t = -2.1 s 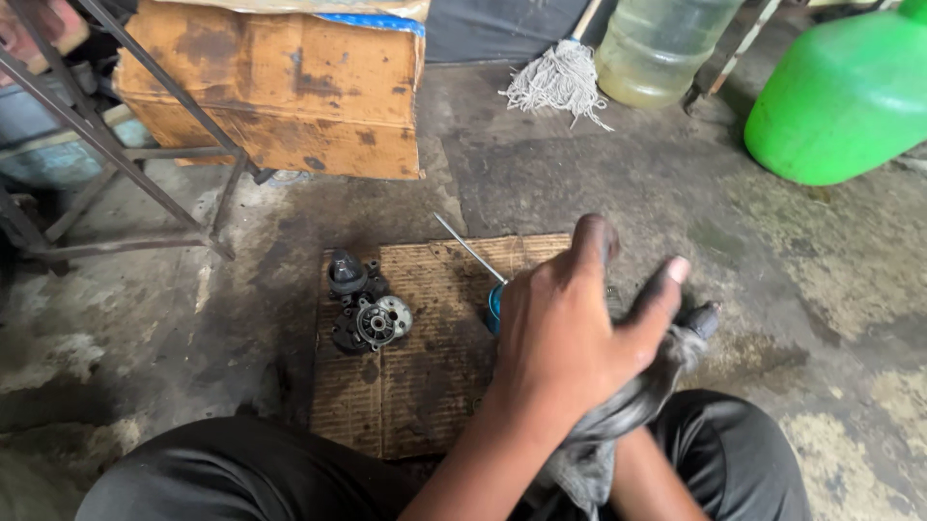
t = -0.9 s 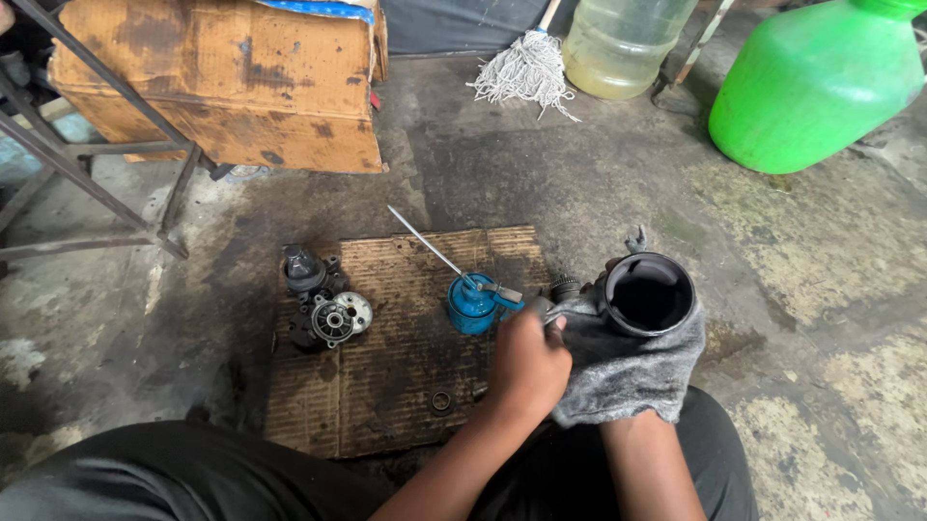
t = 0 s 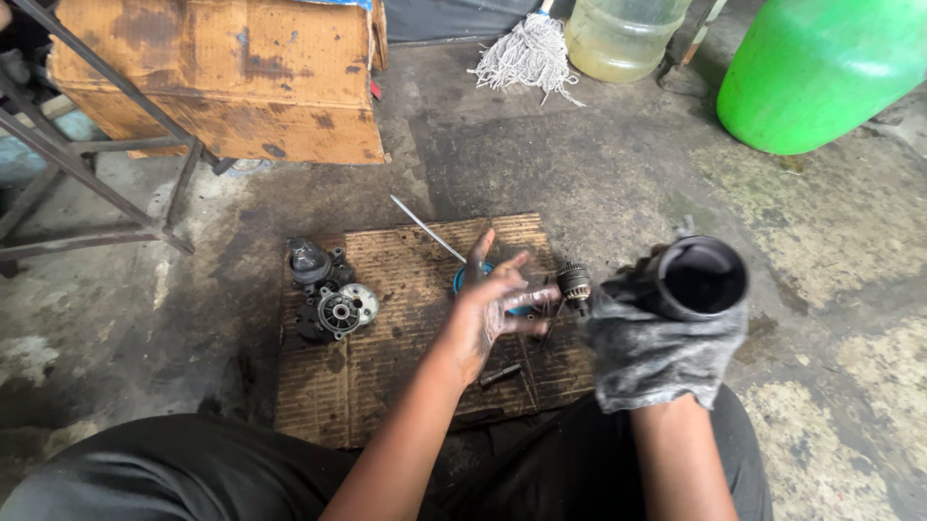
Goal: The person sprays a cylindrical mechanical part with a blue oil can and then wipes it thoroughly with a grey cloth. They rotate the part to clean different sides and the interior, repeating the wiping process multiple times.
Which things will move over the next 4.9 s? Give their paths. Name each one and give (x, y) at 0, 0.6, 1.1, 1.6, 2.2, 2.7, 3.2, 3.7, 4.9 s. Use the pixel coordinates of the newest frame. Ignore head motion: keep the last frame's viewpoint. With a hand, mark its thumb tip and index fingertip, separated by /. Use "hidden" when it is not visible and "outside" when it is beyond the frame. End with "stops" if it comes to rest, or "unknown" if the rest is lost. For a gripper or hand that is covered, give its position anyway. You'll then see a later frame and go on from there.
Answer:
black cylindrical metal housing: (698, 279) (622, 293) (612, 290) (546, 299) (518, 294) (501, 283) (525, 299) (459, 293) (477, 296)
grey cloth: (663, 352) (630, 360) (641, 353) (643, 355) (576, 332) (564, 340) (588, 365) (525, 350) (533, 361)
left hand: (509, 271)/(493, 228) (557, 272)/(591, 282) (599, 302)/(563, 245) (538, 271)/(536, 288) (517, 255)/(517, 283) (523, 269)/(513, 287) (561, 305)/(522, 268) (461, 245)/(490, 262) (460, 253)/(480, 275)
right hand: (708, 272)/(681, 253) (650, 272)/(626, 263) (652, 273)/(634, 267) (593, 342)/(621, 316) (539, 288)/(543, 236) (510, 294)/(522, 268) (558, 273)/(531, 270) (492, 326)/(493, 291) (499, 311)/(494, 261)

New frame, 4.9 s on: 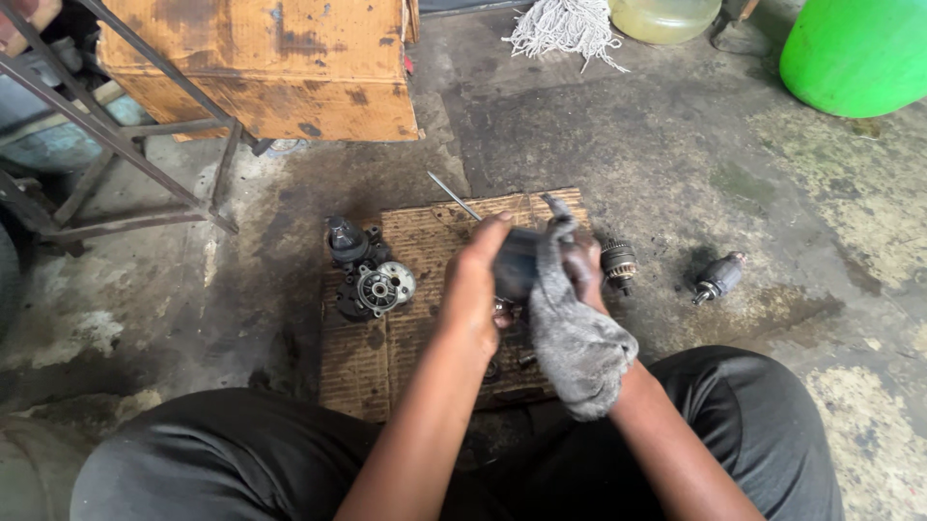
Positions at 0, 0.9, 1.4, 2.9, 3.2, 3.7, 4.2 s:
black cylindrical metal housing: (519, 265) (573, 260) (572, 265) (688, 197) (690, 201) (657, 198) (657, 194)
grey cloth: (578, 333) (648, 323) (632, 321) (673, 292) (666, 286) (649, 271) (672, 261)
left hand: (501, 219)/(522, 242) (560, 232)/(551, 239) (590, 256)/(559, 240) (610, 253)/(610, 260) (548, 206)/(568, 216) (522, 255)/(560, 178) (595, 283)/(599, 179)
right hand: (542, 280)/(537, 227) (615, 237)/(587, 219) (579, 266)/(576, 232) (773, 197)/(715, 175) (762, 197)/(742, 175) (617, 243)/(680, 189) (637, 228)/(674, 195)

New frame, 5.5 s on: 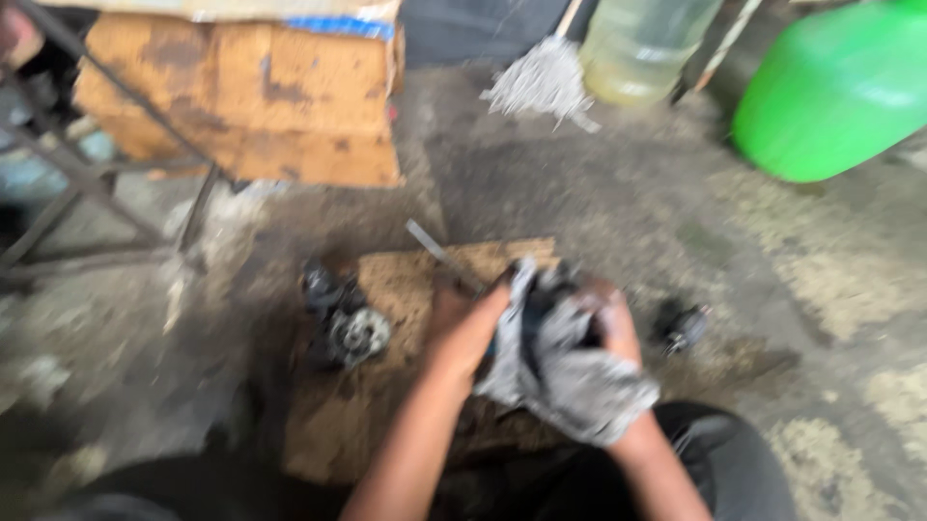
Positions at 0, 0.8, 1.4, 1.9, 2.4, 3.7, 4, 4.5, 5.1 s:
grey cloth: (572, 365) (609, 362) (549, 371) (607, 354) (537, 367) (641, 360) (537, 363) (618, 335) (574, 351)
left hand: (510, 270)/(508, 278) (563, 321)/(536, 262) (499, 286)/(507, 263) (584, 351)/(580, 277) (484, 267)/(523, 270) (634, 369)/(616, 289) (497, 268)/(511, 261) (612, 356)/(585, 271) (509, 286)/(523, 280)
right hand: (544, 334)/(566, 293) (536, 352)/(549, 310) (518, 381)/(553, 307) (595, 312)/(575, 305) (518, 369)/(554, 308) (621, 302)/(602, 305) (527, 358)/(558, 301) (601, 295)/(587, 285) (590, 329)/(595, 287)

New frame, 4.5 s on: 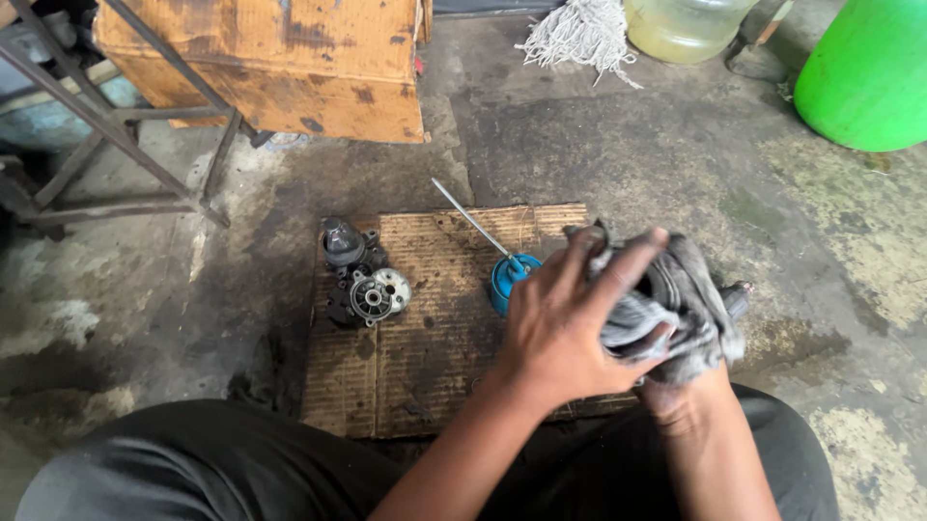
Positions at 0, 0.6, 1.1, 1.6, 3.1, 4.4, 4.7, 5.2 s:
black cylindrical metal housing: (575, 293) (585, 295) (585, 271) hidden (608, 298) (636, 313) (604, 283) (443, 192)
grey cloth: (674, 307) (618, 322) (599, 297) (596, 315) (664, 331) (610, 401) (610, 364) (516, 308)
left hand: (666, 329)/(647, 231) (549, 247)/(563, 243) (559, 226)/(585, 233) (564, 254)/(539, 221) (638, 265)/(592, 228) (664, 347)/(657, 280) (621, 263)/(605, 254) (396, 161)/(400, 170)
right hand: (653, 262)/(637, 251) (640, 299)/(647, 253) (565, 334)/(620, 277) (591, 324)/(621, 259) (680, 293)/(651, 280) (677, 287)/(641, 289) (664, 278)/(627, 271) (579, 264)/(554, 279)

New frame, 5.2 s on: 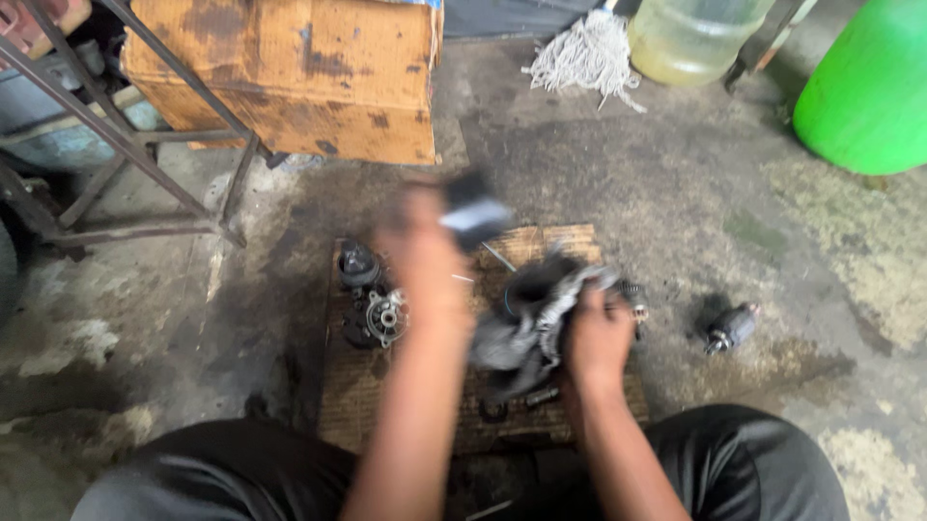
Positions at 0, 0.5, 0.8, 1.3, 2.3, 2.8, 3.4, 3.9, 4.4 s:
black cylindrical metal housing: (466, 211) (291, 204) (297, 213) (326, 213) (457, 240) (438, 225) (496, 246) (578, 286) (525, 273)
grey cloth: (533, 321) (437, 297) (441, 302) (461, 310) (543, 356) (587, 310) (587, 334) (600, 381) (569, 377)
left hand: (423, 183)/(425, 189) (217, 204)/(269, 205) (238, 206)/(286, 212) (258, 203)/(304, 215) (420, 198)/(435, 215) (398, 192)/(423, 216) (460, 196)/(492, 205) (580, 247)/(586, 256) (509, 228)/(531, 228)
right hand: (595, 278)/(570, 293) (418, 337)/(417, 307) (436, 324)/(439, 300) (489, 281)/(476, 297) (532, 383)/(546, 341) (576, 342)/(577, 323) (579, 340)/(581, 315) (561, 363)/(561, 340) (555, 370)/(556, 347)

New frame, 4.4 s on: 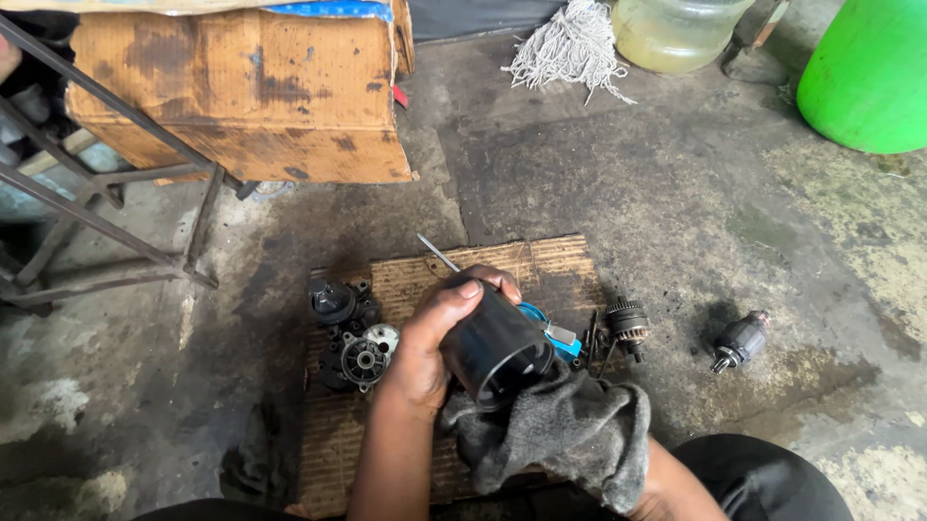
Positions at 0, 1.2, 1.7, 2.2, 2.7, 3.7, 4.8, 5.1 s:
black cylindrical metal housing: (494, 342) (625, 362) (604, 385) (600, 371) (448, 321) (465, 316) (503, 346) (502, 343)
grey cloth: (562, 431) (653, 445) (649, 438) (653, 419) (607, 403) (631, 401) (569, 423) (634, 437)
left hand: (469, 292)/(499, 284) (651, 379)/(633, 352) (609, 351)/(606, 325) (578, 325)/(589, 302) (388, 283)/(422, 251) (418, 273)/(445, 252) (482, 304)/(502, 285) (456, 295)/(487, 274)
right hand: (546, 424)/(546, 396) (606, 367)/(594, 359) (613, 372)/(594, 357) (588, 385)/(581, 356) (596, 409)/(590, 371) (575, 420)/(578, 386) (529, 441)/(529, 416) (540, 433)/(543, 409)

